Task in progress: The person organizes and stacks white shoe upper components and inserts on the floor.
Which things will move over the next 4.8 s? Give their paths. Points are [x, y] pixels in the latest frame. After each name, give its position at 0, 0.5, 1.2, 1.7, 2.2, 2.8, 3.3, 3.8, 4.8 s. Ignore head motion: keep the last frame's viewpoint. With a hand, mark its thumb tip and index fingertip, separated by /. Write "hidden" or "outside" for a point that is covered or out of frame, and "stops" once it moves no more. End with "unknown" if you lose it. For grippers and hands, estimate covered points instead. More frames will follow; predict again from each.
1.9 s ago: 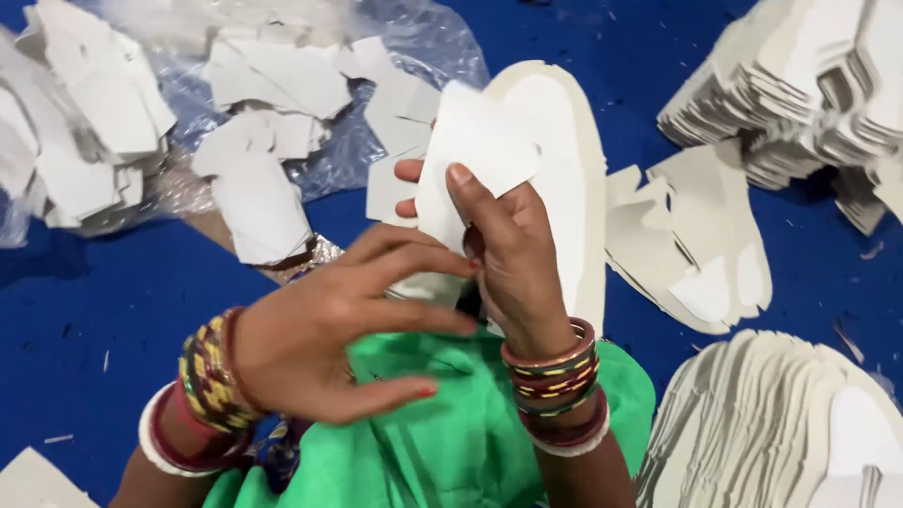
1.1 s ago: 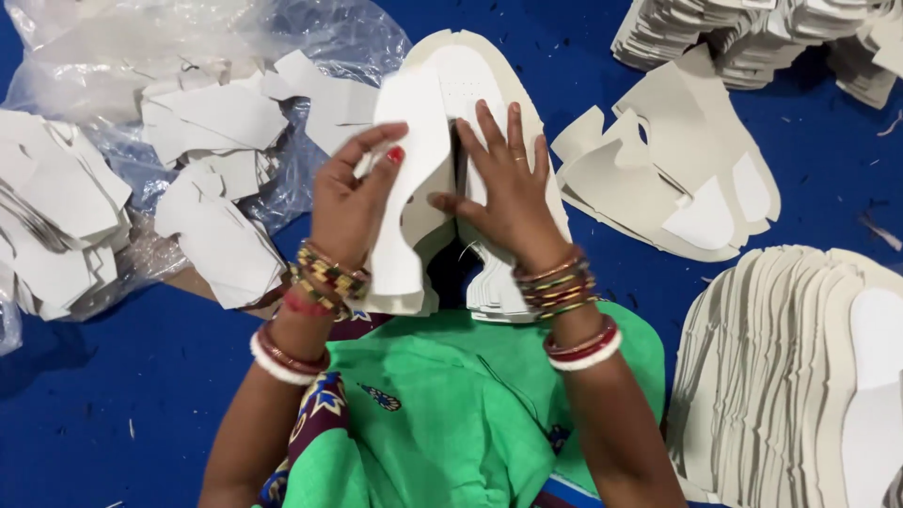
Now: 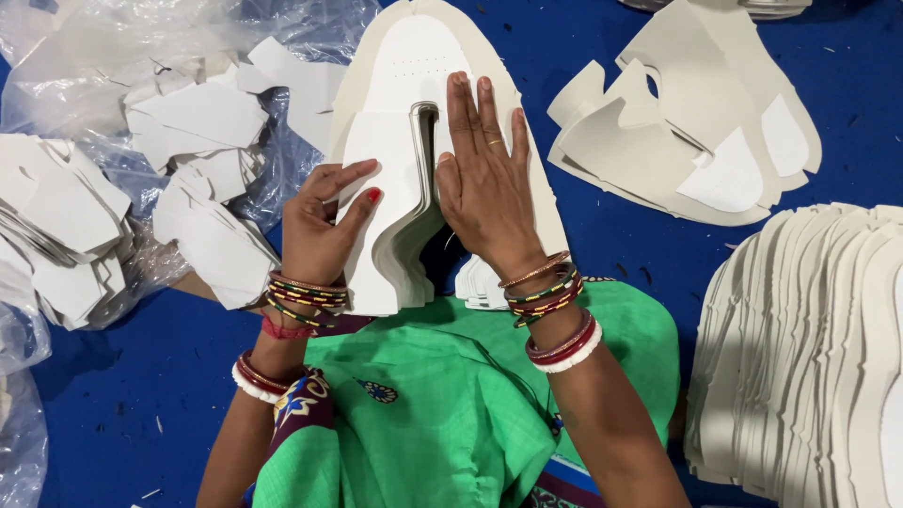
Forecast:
white curved shoe insert: [382, 195] [382, 191] [394, 201] [383, 202] [358, 191] [360, 195] [383, 202] stops
beige shoe upper with white toe patch: [684, 120] [684, 120] [684, 120] [684, 120] [684, 120] [684, 120] [684, 120] [684, 120] [693, 89]
left hand: [377, 197]/[375, 166] [380, 194]/[377, 162] [391, 196]/[387, 163] [387, 197]/[383, 163] [350, 277]/[356, 255] [360, 276]/[363, 256] [420, 236]/[372, 171] [463, 289]/[392, 211] [340, 268]/[302, 212]
right hand: [450, 161]/[459, 82] [451, 156]/[456, 77] [455, 164]/[457, 85] [413, 168]/[399, 104] [398, 158]/[374, 96] [405, 162]/[365, 102] [401, 167]/[370, 106] [374, 172]/[377, 101] [708, 91]/[711, 71]

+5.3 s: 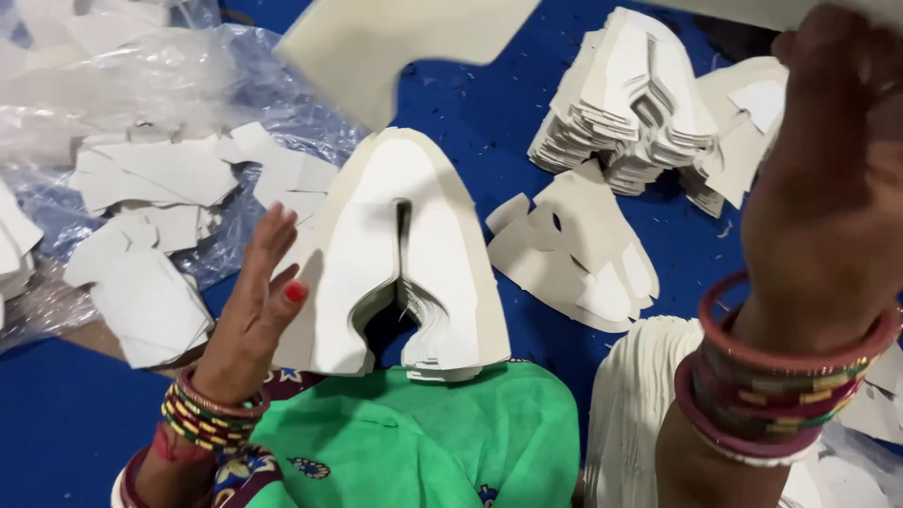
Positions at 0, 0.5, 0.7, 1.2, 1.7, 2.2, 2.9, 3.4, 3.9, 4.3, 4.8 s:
beige shoe upper with white toe patch: [459, 17] [397, 249] [409, 247] [399, 249] [393, 232] [386, 236] stops
white curved shoe insert: hidden hidden hidden hidden [154, 272] [139, 272] [350, 168] [461, 241] stops
left hand: [297, 285]/[277, 207] [321, 303]/[295, 234] [329, 283]/[310, 220] [326, 279]/[311, 244] [136, 254]/[82, 229] [72, 239]/[50, 237] [345, 309]/[345, 289] [403, 203]/[419, 172] [404, 200]/[424, 185] [396, 201]/[425, 194] [428, 254]/[417, 187]
right hand: [785, 92]/[769, 77] [477, 304]/[470, 296] [482, 313]/[480, 305] [526, 231]/[518, 185] [373, 238]/[371, 181] [392, 225]/[383, 183] [381, 176]/[345, 170] [470, 256]/[464, 254] [454, 258]/[464, 247] [459, 255]/[467, 245] [453, 250]/[463, 238]

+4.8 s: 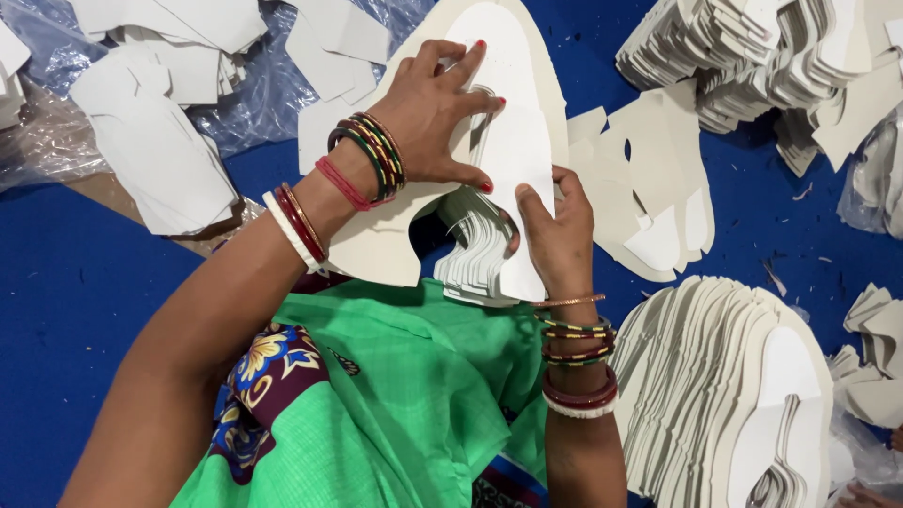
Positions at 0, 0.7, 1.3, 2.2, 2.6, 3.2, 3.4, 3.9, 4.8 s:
white curved shoe insert: [516, 169] [503, 172] [507, 171] [503, 155] stops
white curved shoe insert: hidden hidden hidden hidden hidden hidden hidden [147, 129] [152, 109]
left hand: [486, 183]/[493, 97] [474, 184]/[482, 98] [473, 180]/[481, 93] [476, 177]/[487, 83] [478, 184]/[484, 95] [433, 99]/[438, 17] outside outside [76, 49]/[59, 35]
right hand: [518, 186]/[529, 173] [518, 282]/[518, 268] [503, 274]/[510, 266] [465, 281]/[526, 223] [496, 268]/[534, 236] [541, 230]/[569, 198] [492, 161]/[541, 102] [441, 164]/[484, 108] [449, 159]/[495, 107]

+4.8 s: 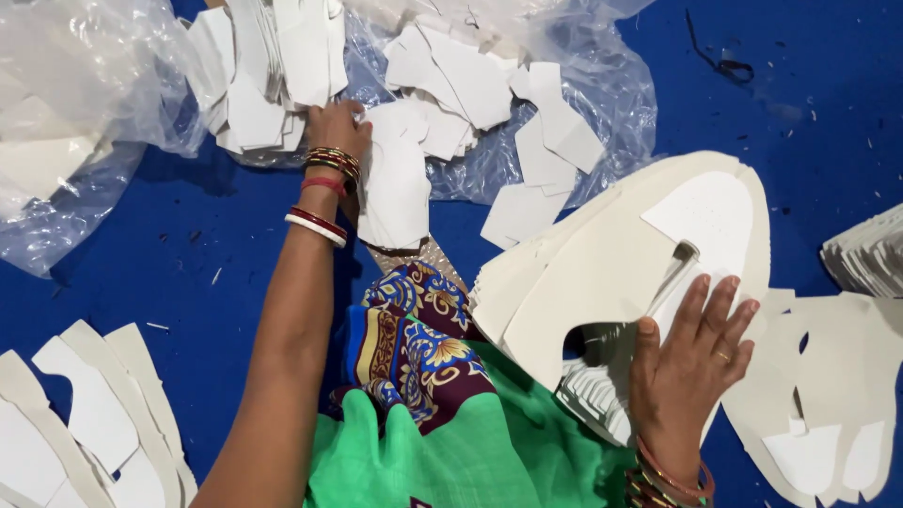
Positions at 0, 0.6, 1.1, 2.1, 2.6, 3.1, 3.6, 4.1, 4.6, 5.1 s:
white curved shoe insert: [392, 176] [392, 176] [535, 141] [530, 131] [530, 131] [530, 131] [473, 138] [509, 197] [495, 193] hidden
white curved shoe insert: [533, 190] [533, 190] [533, 190] [533, 190] [537, 204] [474, 162] [421, 138] [402, 127] [468, 123] [509, 169]
left hand: [368, 127]/[361, 116] [394, 139]/[395, 132] [518, 37]/[525, 32] [501, 183]/[506, 168] [525, 233]/[507, 207] [450, 154]/[447, 138] [423, 152]/[404, 117] [375, 118]/[359, 96] [437, 127]/[373, 80] [450, 146]/[433, 106]
right hand: [646, 316]/[704, 280] [646, 313]/[705, 276] [650, 322]/[710, 284] [655, 316]/[712, 275] [661, 321]/[722, 280] [675, 324]/[732, 283] [494, 159]/[469, 97] [508, 167]/[491, 152] [560, 83]/[555, 54] [674, 208]/[673, 168]

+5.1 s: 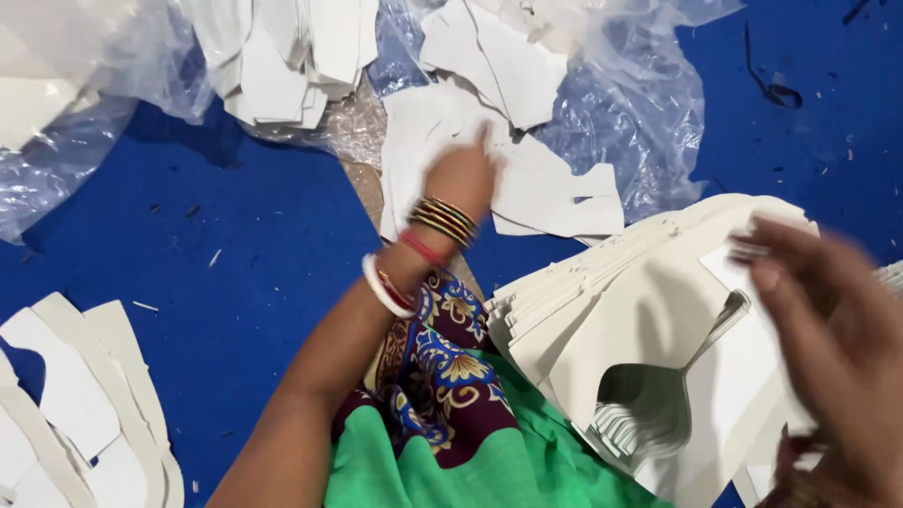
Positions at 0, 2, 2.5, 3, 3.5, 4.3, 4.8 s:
white curved shoe insert: [419, 155] [472, 170] [697, 346] [686, 249] [667, 316] stops
left hand: [494, 159]/[481, 114] [463, 90]/[444, 76] [620, 443]/[650, 359] [644, 222]/[672, 180] [650, 308]/[670, 281] [636, 314]/[657, 291] [638, 314]/[659, 290]
right hand: [754, 274]/[755, 231] [529, 450]/[516, 414] [660, 351]/[638, 319] [719, 345]/[731, 316] [676, 332]/[767, 282] [709, 342]/[755, 280] [700, 335]/[727, 276]

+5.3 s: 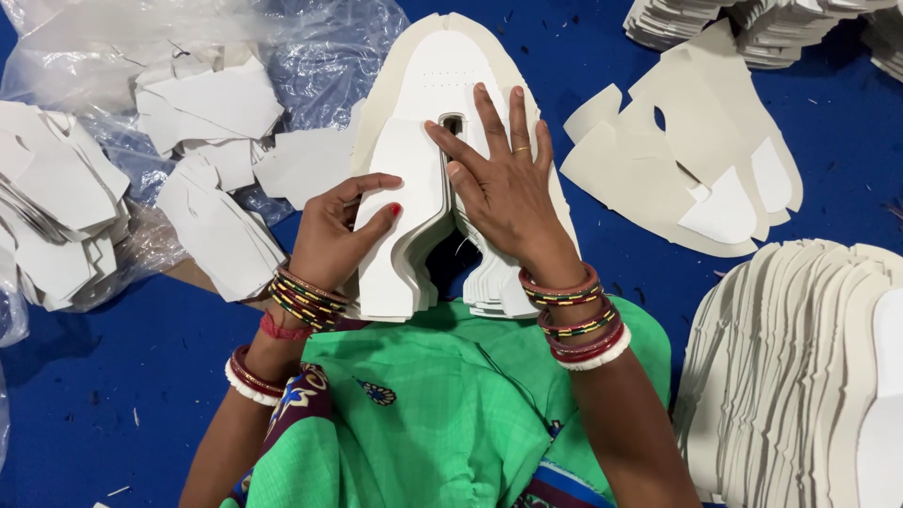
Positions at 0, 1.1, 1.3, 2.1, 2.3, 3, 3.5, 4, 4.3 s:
white curved shoe insert: [402, 205] [407, 205] [402, 202] [383, 190] [382, 186] [397, 196] stops
left hand: [398, 214]/[398, 184] [404, 210]/[403, 188] [402, 208]/[396, 185] [363, 270]/[361, 255] [365, 272]/[362, 256] [434, 251]/[395, 175] [426, 226]/[371, 151] [448, 201]/[428, 135] [454, 197]/[431, 128]
right hand: [452, 166]/[429, 128] [453, 166]/[433, 122] [438, 173]/[425, 125] [407, 180]/[409, 116] [407, 179]/[409, 116] [415, 173]/[415, 110] [422, 173]/[413, 122] [634, 154]/[643, 141] [601, 227]/[666, 179]

